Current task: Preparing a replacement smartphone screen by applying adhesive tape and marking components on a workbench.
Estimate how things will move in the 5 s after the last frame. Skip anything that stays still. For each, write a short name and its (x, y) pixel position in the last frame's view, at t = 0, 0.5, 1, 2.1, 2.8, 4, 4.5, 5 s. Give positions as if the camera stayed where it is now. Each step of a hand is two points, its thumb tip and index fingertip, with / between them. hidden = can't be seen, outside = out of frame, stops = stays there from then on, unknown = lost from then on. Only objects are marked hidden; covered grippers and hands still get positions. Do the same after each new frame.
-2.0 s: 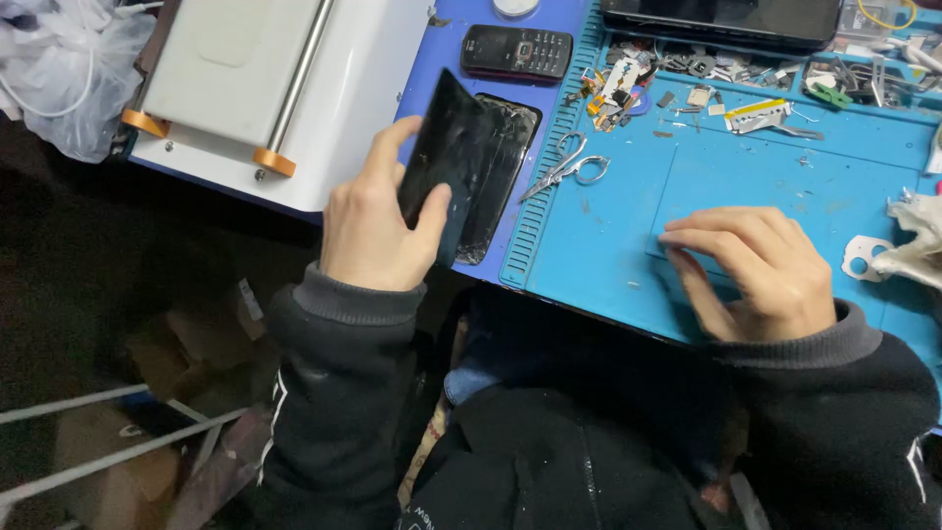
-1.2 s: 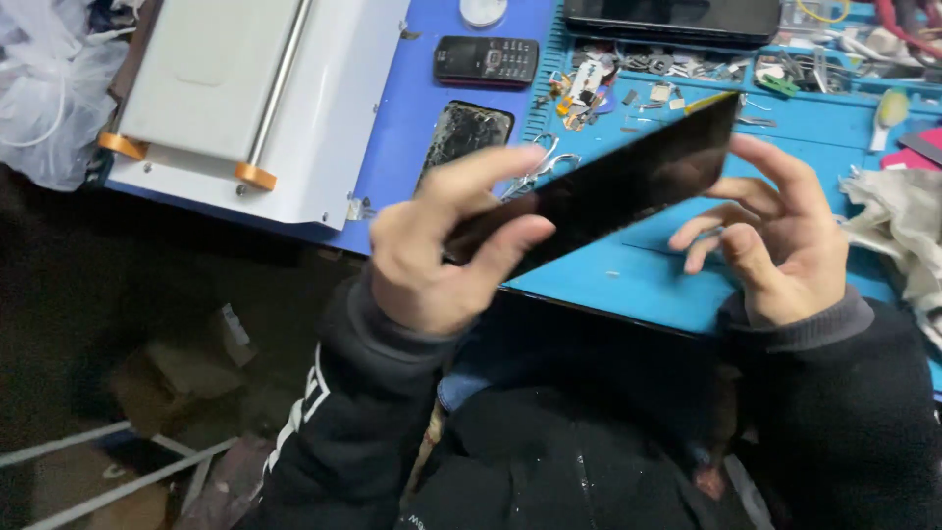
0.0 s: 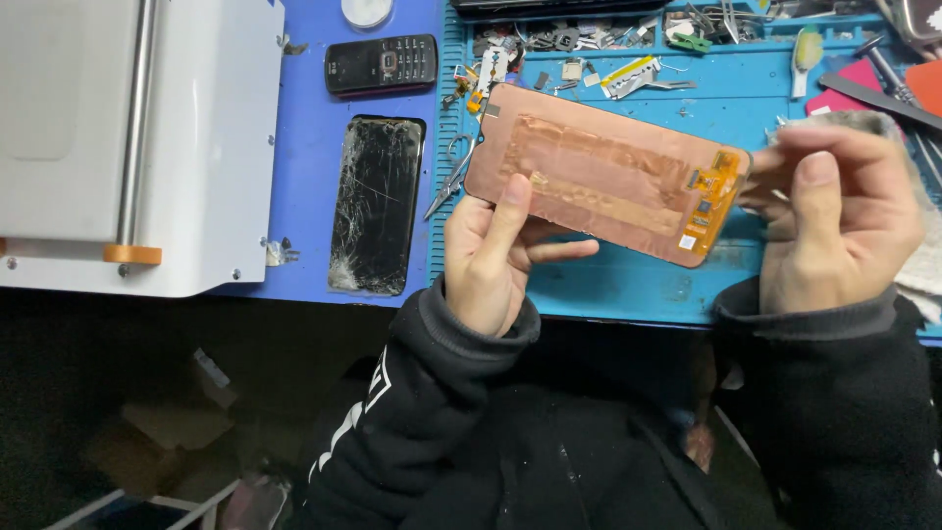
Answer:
replacement phone screen with copper backing: (606, 174) (606, 179) (569, 168) (615, 141) (582, 137) (560, 137) (588, 133) (634, 135)
left hand: (512, 183)/(551, 160) (508, 186)/(553, 169) (527, 189)/(564, 180) (600, 237)/(583, 174) (585, 224)/(562, 168) (571, 211)/(542, 154) (581, 226)/(556, 164) (592, 229)/(573, 166)
right hand: (808, 155)/(785, 139) (742, 196)/(751, 173) (679, 231)/(683, 238) (638, 251)/(643, 222) (631, 246)/(637, 207) (621, 242)/(625, 187) (621, 243)/(630, 205) (619, 243)/(645, 202)

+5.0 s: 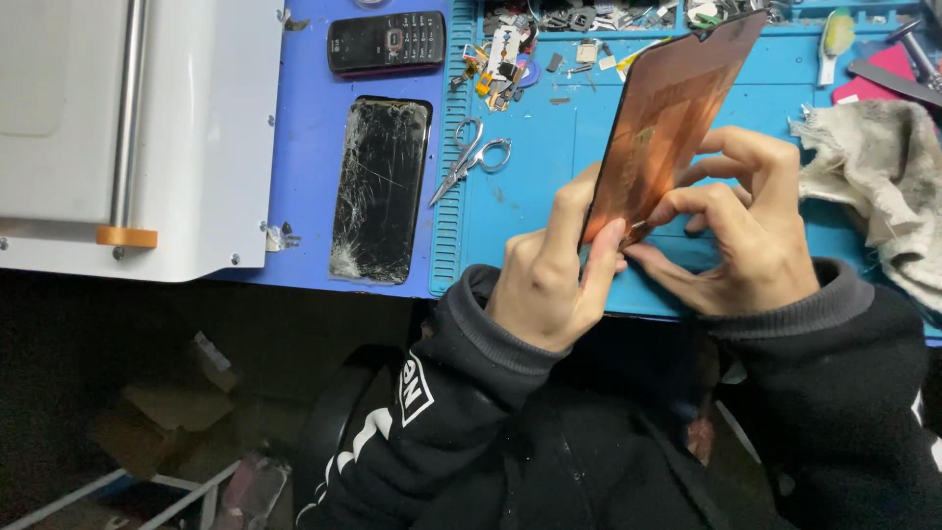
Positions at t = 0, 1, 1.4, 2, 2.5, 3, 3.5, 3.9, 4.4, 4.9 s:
replacement phone screen with copper backing: (665, 132) (574, 124) (572, 158) (606, 164) (608, 160) (605, 157) (564, 153) (590, 159) (563, 156) (555, 165)
left hand: (617, 227)/(603, 161) (608, 211)/(551, 149) (624, 202)/(634, 180) (642, 221)/(656, 207) (634, 228)/(638, 224) (631, 227)/(638, 223) (612, 207)/(628, 186) (624, 223)/(638, 218) (609, 213)/(623, 200) (598, 206)/(612, 163)
right hand: (639, 243)/(671, 202) (645, 237)/(651, 179) (659, 249)/(655, 211) (637, 267)/(664, 221) (628, 264)/(653, 219) (628, 260)/(648, 220) (634, 264)/(637, 206) (629, 277)/(634, 232) (629, 284)/(655, 201) (637, 260)/(639, 228)

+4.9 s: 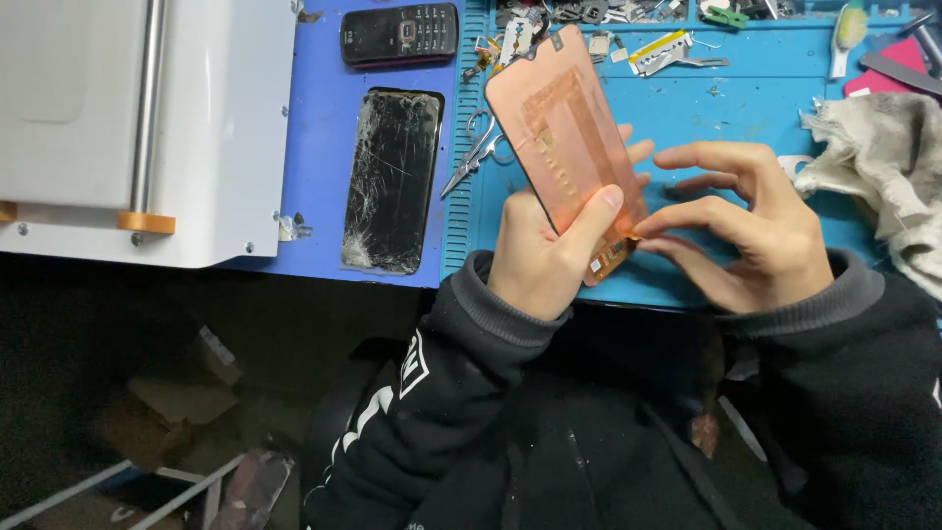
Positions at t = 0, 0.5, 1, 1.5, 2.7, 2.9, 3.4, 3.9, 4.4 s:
replacement phone screen with copper backing: (567, 150) (660, 99) (668, 128) (664, 142) (596, 209) (607, 219) (599, 206) (601, 208) (622, 196)
left hand: (610, 192)/(624, 148) (621, 197)/(555, 91) (599, 192)/(588, 124) (609, 187)/(598, 138) (618, 221)/(587, 117) (630, 229)/(609, 126) (624, 219)/(594, 118) (623, 220)/(594, 119) (626, 207)/(588, 113)
right hand: (648, 247)/(651, 214) (699, 221)/(701, 189) (723, 225)/(703, 204) (724, 231)/(703, 199) (726, 211)/(780, 155) (707, 190)/(745, 160) (735, 182)/(753, 157) (748, 177)/(755, 159) (719, 189)/(751, 141)

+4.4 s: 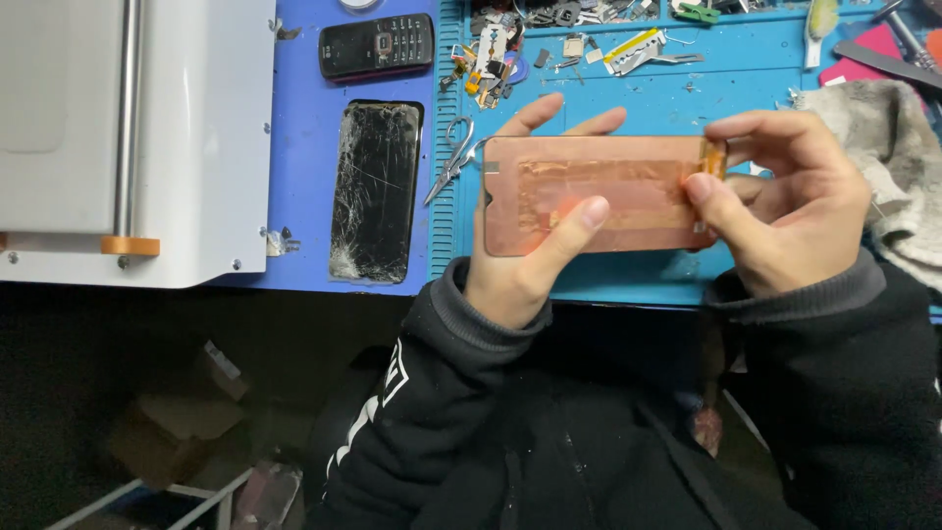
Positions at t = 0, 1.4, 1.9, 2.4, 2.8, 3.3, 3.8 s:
replacement phone screen with copper backing: (603, 193) (638, 205) (645, 193) (629, 195) stops
roll of masking tape: hidden hidden outside outside (740, 216) (717, 212) (799, 180)
left hand: (600, 206)/(556, 114) (658, 234)/(669, 165) (660, 216)/(669, 159) (856, 501)/(932, 355) (671, 276)/(663, 226) (611, 237)/(626, 198) (607, 238)/(633, 200)
right hand: (697, 180)/(725, 129) outside outside unknown

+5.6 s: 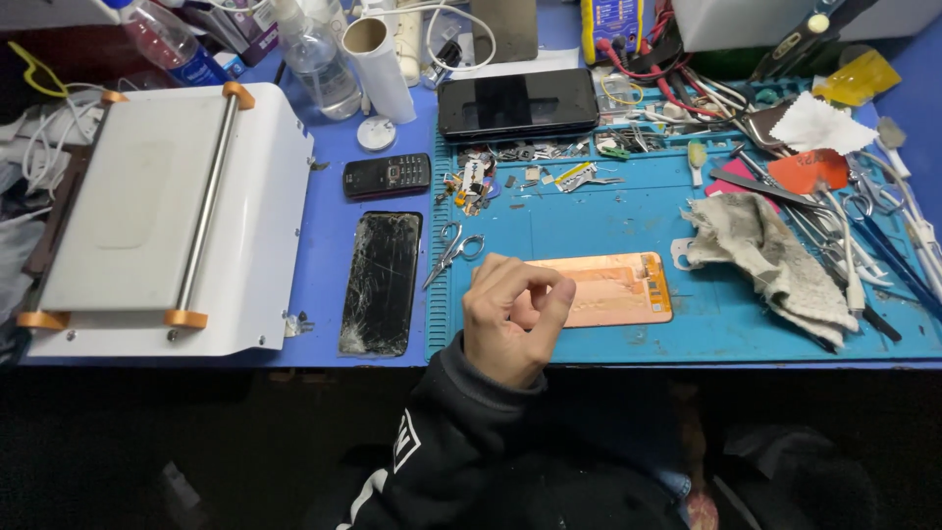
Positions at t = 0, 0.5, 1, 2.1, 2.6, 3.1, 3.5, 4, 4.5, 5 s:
small piece of masking tape: hidden hidden hidden (541, 301) (599, 293) (581, 308) (582, 308) (585, 298) (588, 293) (621, 267)
left hand: (568, 284)/(558, 290) (569, 293)/(557, 298) (574, 316)/(557, 318) (475, 271)/(515, 257) (502, 291)/(510, 255) (512, 319)/(528, 303) (518, 319)/(530, 305) (519, 327)/(531, 313) (496, 318)/(500, 285) (542, 338)/(559, 282)

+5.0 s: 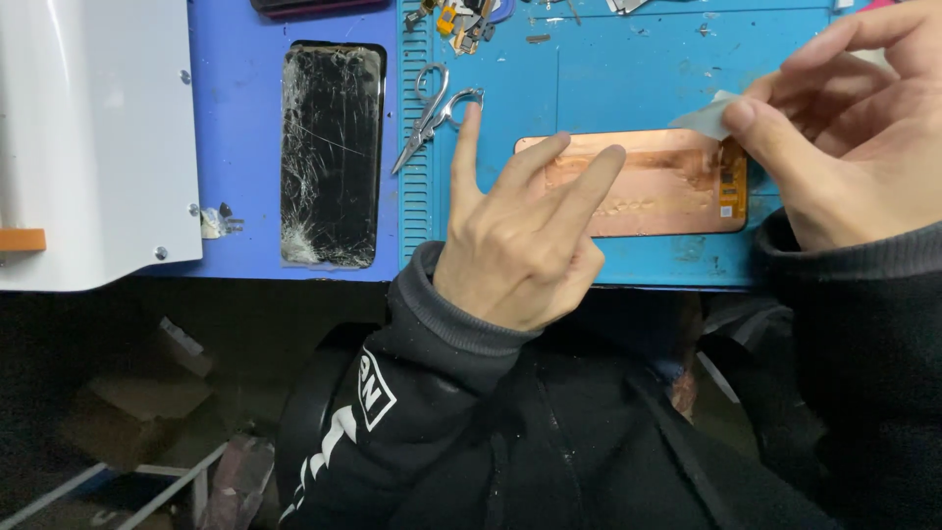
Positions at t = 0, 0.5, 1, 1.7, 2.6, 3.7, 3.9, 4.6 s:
small piece of masking tape: (705, 118) (630, 185) (630, 184) (632, 183) (637, 178) (621, 188) stops
stained grey cloth: (896, 111) (896, 111) (896, 111) (896, 111) (896, 111) (894, 114) outside outside
ballpoint pen: hidden hidden hidden hidden hidden hidden (889, 209) (867, 193)
left hand: (572, 224)/(616, 143) (557, 211)/(590, 158) (580, 244)/(609, 196) (594, 244)/(602, 200) (591, 238)/(612, 185) (641, 270)/(658, 180) (641, 271)/(648, 178) (620, 242)/(620, 177)
right hand: (744, 112)/(799, 71) (654, 176)/(705, 123) (650, 177)/(703, 122) (642, 177)/(691, 137) (671, 235)/(713, 141) (887, 172)/(936, 90) outside (854, 214)/(885, 184)

